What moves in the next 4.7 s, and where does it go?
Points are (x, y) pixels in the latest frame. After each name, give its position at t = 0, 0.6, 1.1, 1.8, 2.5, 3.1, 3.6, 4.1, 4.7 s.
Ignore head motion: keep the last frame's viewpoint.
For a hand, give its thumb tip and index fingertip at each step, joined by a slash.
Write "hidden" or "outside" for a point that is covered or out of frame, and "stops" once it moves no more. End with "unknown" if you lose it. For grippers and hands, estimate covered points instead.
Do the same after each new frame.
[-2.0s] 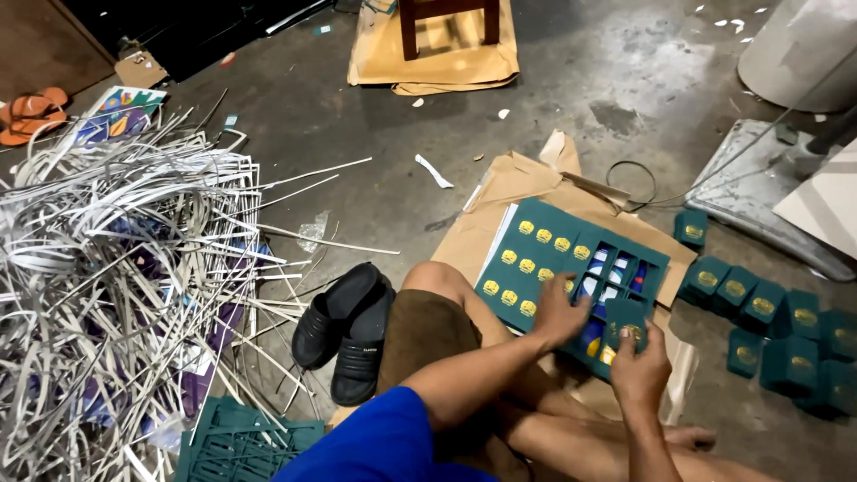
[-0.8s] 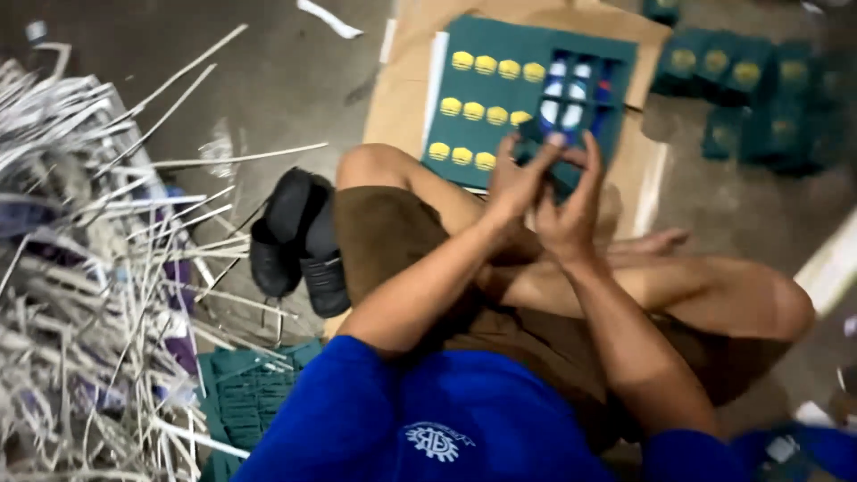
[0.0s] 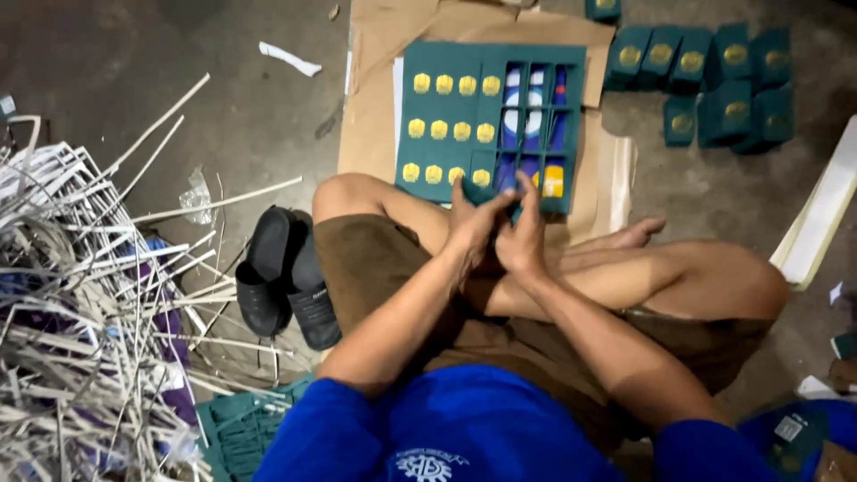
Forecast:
stack of green tags: (490, 198) (482, 197) (480, 207) (500, 209) (497, 201) (501, 200) (502, 194) (524, 199) (515, 211)
left hand: (511, 189)/(459, 173) (506, 204)/(464, 175) (507, 210)/(468, 189) (491, 182)/(483, 174) (501, 174)/(492, 169) (498, 170)/(499, 178) (487, 159)/(495, 192) (498, 159)/(521, 199) (504, 179)/(536, 219)
right hand: (504, 213)/(522, 171) (483, 226)/(508, 193) (492, 238)/(493, 213) (492, 221)/(521, 187) (493, 217)/(515, 189) (496, 216)/(512, 191) (518, 198)/(516, 182) (548, 196)/(541, 199) (561, 198)/(550, 192)

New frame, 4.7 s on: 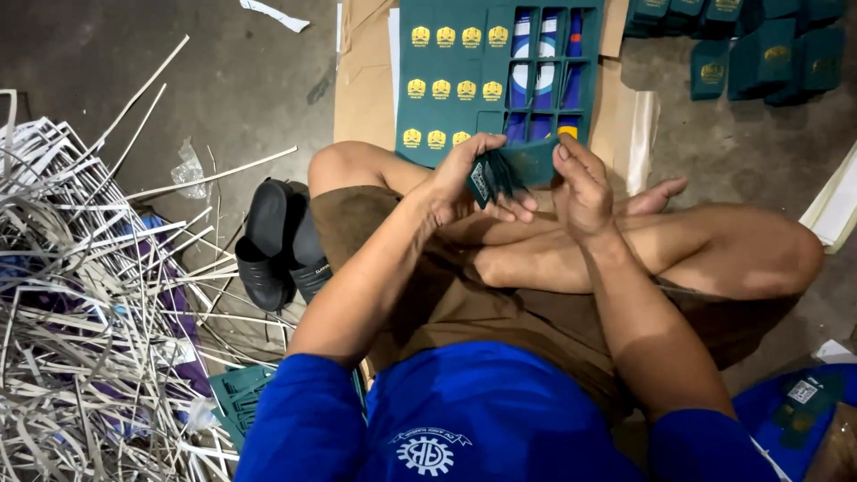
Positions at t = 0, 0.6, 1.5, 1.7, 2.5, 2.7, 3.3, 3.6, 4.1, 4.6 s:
stack of green tags: (512, 169) (512, 174) (519, 163) (515, 162) (507, 175) (512, 179) (508, 191) (507, 192) (514, 183) (517, 189)
left hand: (496, 132)/(535, 176) (500, 139)/(535, 184) (497, 162)/(496, 127) (475, 139)/(496, 145) (485, 141)/(485, 161) (489, 149)/(489, 168) (499, 158)/(517, 174) (501, 158)/(517, 172) (494, 152)/(501, 169) (499, 156)/(504, 176)
right hand: (564, 150)/(552, 143) (563, 154)/(544, 153) (536, 175)/(532, 161) (523, 175)/(532, 155) (534, 176)/(528, 167) (549, 176)/(537, 166) (561, 183)/(552, 177) (563, 184)/(553, 176) (536, 191)/(532, 167) (558, 181)/(551, 166)

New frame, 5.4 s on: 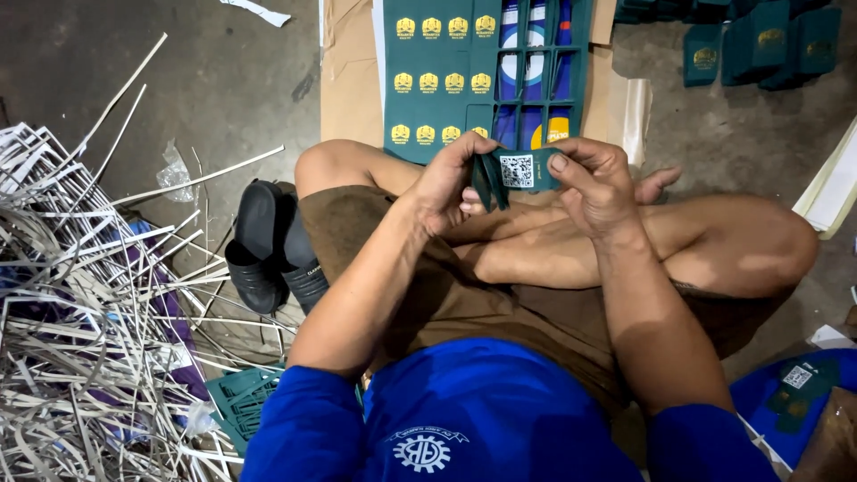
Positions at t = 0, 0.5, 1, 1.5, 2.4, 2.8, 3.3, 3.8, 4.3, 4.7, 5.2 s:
green tag with QR code: hidden hidden hidden hidden hidden hidden (522, 157) (512, 147) (533, 139) (536, 126) (563, 109)
left hand: (489, 142)/(496, 164) (478, 142)/(491, 161) (474, 146)/(484, 163) (482, 150)/(488, 171) (481, 151)/(489, 164) (483, 154)/(492, 169) (483, 153)/(495, 168) (473, 148)/(483, 160) (482, 152)/(491, 166) (480, 155)/(490, 166) (465, 157)/(476, 165)
right hand: (556, 161)/(550, 145) (534, 153)/(531, 131) (521, 169)/(521, 133) (526, 158)/(533, 144) (537, 161)/(521, 145) (531, 156)/(539, 151) (543, 141)/(552, 141) (549, 145)/(549, 115) (556, 134)/(561, 134) (563, 127)/(564, 131) (579, 134)/(581, 121)

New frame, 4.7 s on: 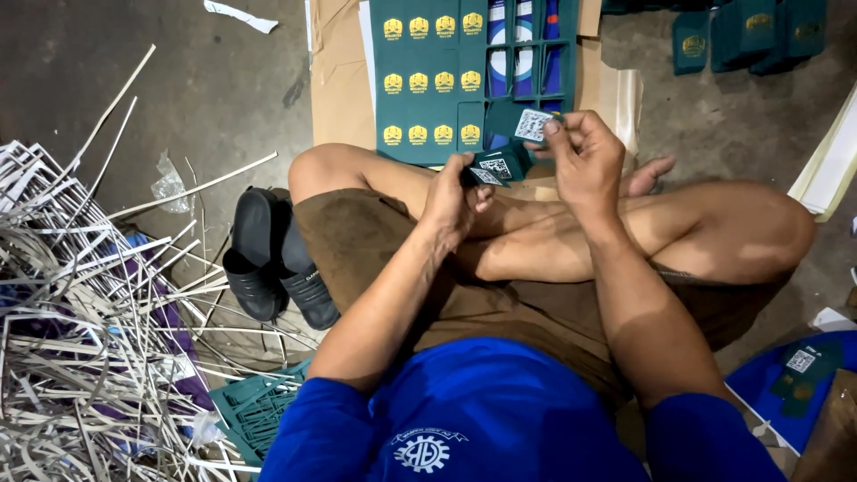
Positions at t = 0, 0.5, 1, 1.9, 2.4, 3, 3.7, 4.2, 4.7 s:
stack of green tags: (494, 167) (480, 170) (478, 178) (483, 183) (488, 190) (490, 200) stops
green tag with QR code: (522, 122) (541, 104) (840, 199) outside hidden hidden hidden hidden hidden
left hand: (469, 154)/(479, 165) (454, 157)/(465, 164) (460, 163)/(477, 169) (468, 167)/(483, 173) (465, 175)/(476, 188) stops
right hand: (549, 122)/(550, 126) (565, 128)/(566, 115) (840, 256)/(830, 258) outside outside outside outside outside outside

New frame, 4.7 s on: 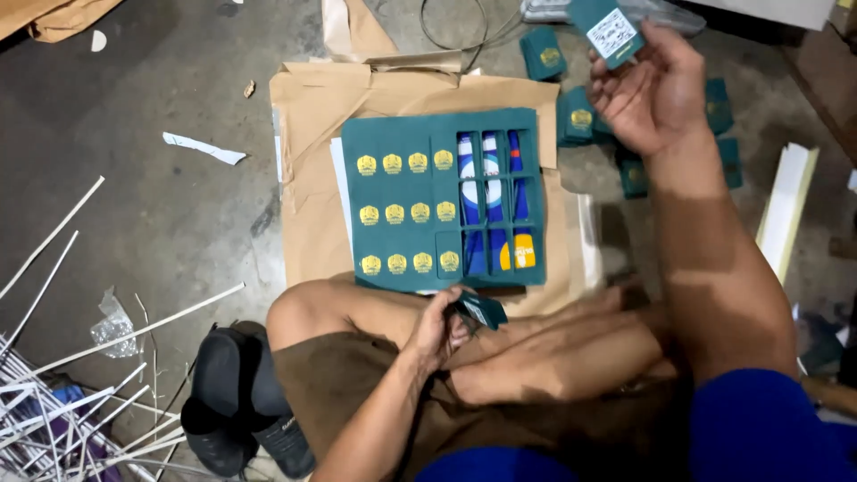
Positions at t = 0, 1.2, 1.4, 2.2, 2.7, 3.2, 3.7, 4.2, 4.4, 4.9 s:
stack of green tags: (479, 311) (480, 297) (487, 297) (507, 310) (499, 321) (500, 326) (503, 319) (509, 319) stops
left hand: (457, 289)/(469, 299) (477, 272)/(465, 254) (477, 267)/(472, 252) (483, 284)/(510, 296) (491, 295)/(513, 302) (492, 295)/(513, 299) (489, 291)/(507, 298) (485, 287)/(498, 288) (488, 293)/(503, 290) (495, 295)/(510, 301)
right hand: (657, 23)/(617, 30) (498, 325)/(505, 295) (489, 326)/(505, 289) (545, 305)/(530, 302) (556, 309)/(547, 316) (565, 313)/(542, 313) (555, 311)/(544, 300) (538, 337)/(540, 295) (551, 334)/(546, 295) (569, 334)/(557, 296)

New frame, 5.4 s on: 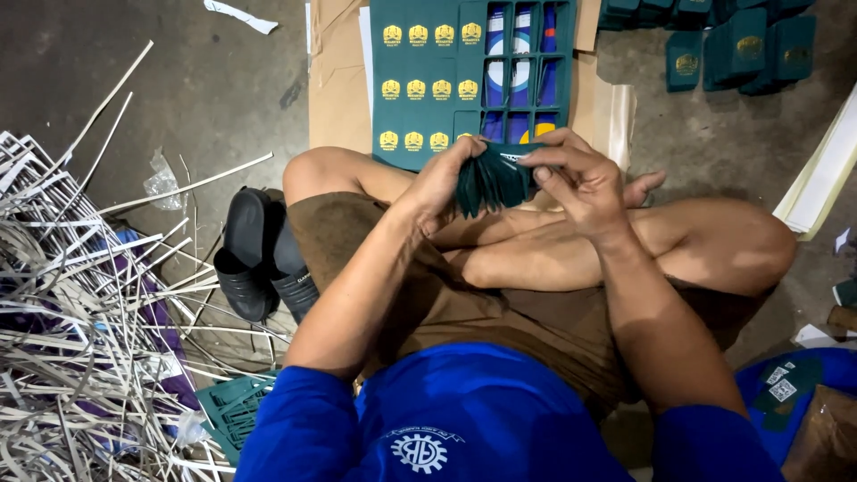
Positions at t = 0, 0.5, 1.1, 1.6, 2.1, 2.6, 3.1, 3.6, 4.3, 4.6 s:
right hand: (534, 176)/(529, 157) (532, 184)/(532, 150) (549, 178)/(539, 147) (550, 178)/(541, 146) (553, 179)/(543, 147) (552, 182)/(542, 149) (553, 181)/(543, 150) (553, 181)/(545, 152) (556, 175)/(552, 149) (547, 157)/(546, 138)

